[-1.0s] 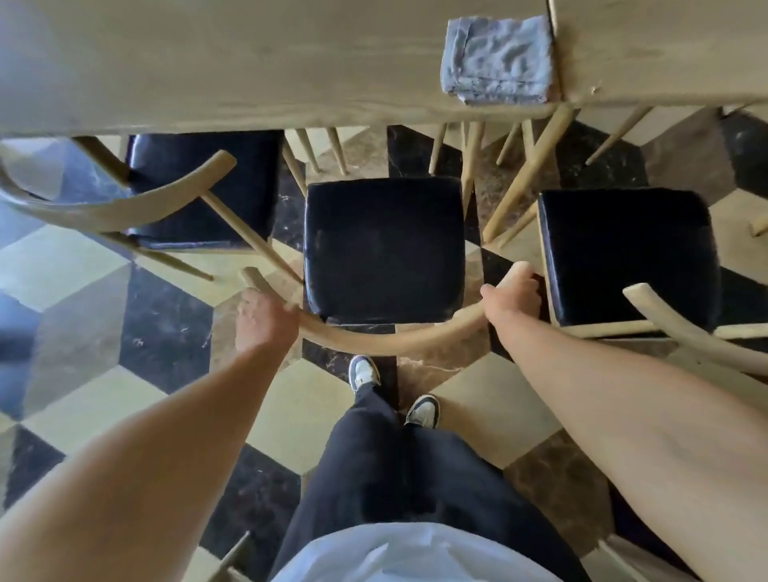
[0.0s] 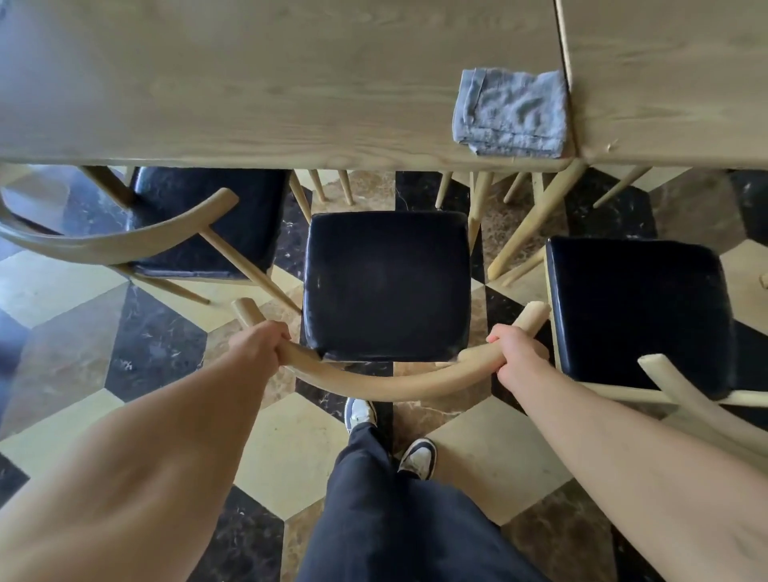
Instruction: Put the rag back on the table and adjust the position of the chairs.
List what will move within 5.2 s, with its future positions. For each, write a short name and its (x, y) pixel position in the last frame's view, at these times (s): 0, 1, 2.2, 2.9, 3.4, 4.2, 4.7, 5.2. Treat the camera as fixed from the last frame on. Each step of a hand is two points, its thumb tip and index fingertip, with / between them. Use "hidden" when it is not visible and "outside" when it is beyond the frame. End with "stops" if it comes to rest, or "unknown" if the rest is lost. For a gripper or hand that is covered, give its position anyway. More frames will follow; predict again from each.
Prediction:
wooden chair with black seat: (386, 292) (384, 240) (385, 239) (393, 224) stops
left hand: (290, 340)/(272, 340) (289, 224)/(271, 228) (298, 207)/(275, 226) (316, 217)/(308, 223) (689, 356)/(664, 330) outside outside/(755, 388) (746, 413)/(707, 421)
right hand: (484, 336)/(506, 346) (462, 227)/(484, 240) (476, 211)/(489, 233) (517, 245)/(523, 254) outside outside outside outside

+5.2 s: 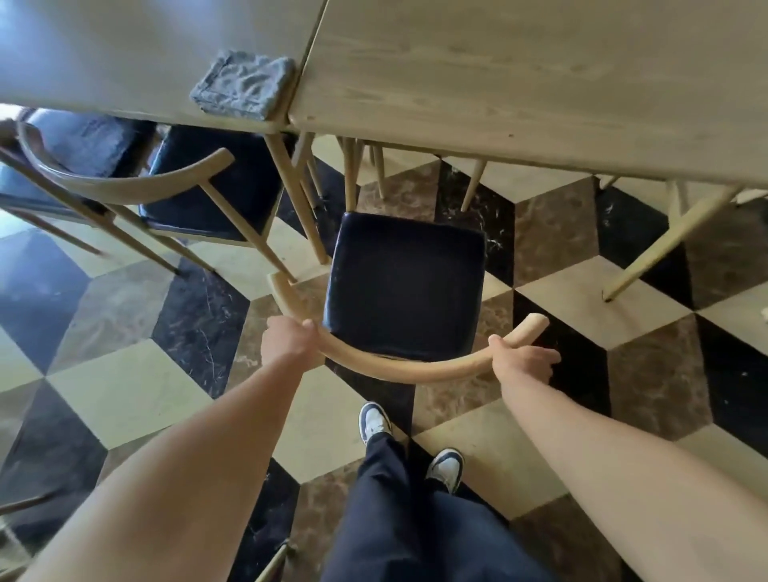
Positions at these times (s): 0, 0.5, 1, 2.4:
wooden chair with black seat: (406, 292) (406, 292) (413, 284) (424, 239)
left hand: (308, 319)/(288, 327) (319, 315)/(308, 316) (331, 289)/(317, 288) (364, 193)/(343, 198)
right hand: (495, 340)/(537, 354) (482, 336)/(501, 353) (495, 316)/(513, 330) (506, 209)/(517, 213)

